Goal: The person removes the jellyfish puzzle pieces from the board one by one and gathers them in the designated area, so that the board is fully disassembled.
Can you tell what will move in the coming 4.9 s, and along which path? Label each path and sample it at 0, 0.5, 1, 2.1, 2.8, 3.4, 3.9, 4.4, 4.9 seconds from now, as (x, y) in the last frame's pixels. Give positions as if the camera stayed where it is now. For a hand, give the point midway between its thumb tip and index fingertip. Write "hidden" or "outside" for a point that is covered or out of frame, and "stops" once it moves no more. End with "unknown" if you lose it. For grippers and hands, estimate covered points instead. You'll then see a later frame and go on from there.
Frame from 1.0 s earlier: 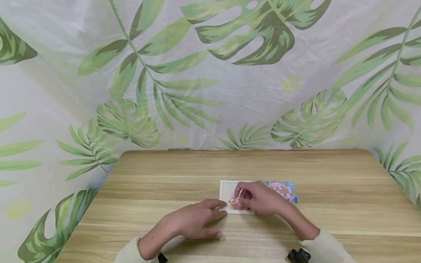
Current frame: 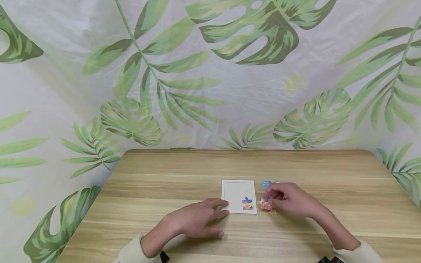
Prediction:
pink and orange puzzle piece: (266, 205) (280, 208) (282, 210) (281, 210) (280, 210) (280, 210) (279, 210) hidden hidden
right hand: (259, 200) (274, 203) (275, 206) (275, 209) (275, 209) (275, 209) (274, 209) (263, 203) (253, 201)

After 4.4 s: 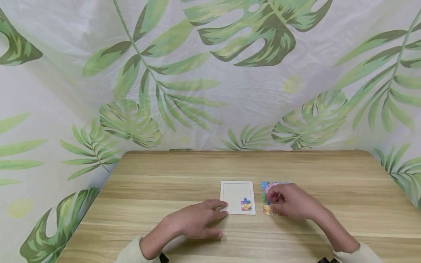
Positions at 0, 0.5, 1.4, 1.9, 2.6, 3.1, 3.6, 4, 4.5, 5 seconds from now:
blue, pink and yellow puzzle piece: (246, 205) (246, 205) (247, 205) (247, 205) (248, 205) (259, 207) (275, 208) (290, 212) (296, 213) (294, 212)
right hand: (261, 204) (252, 201) (239, 203) (240, 203) (240, 201) (250, 203) (265, 204) (278, 207) (285, 209) (284, 210)

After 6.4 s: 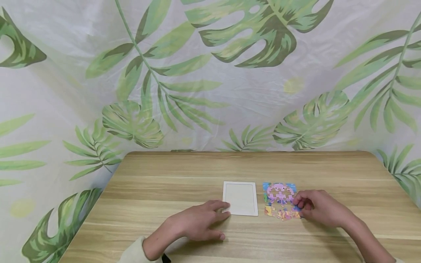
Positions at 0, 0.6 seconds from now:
right hand: (288, 210) (277, 212)

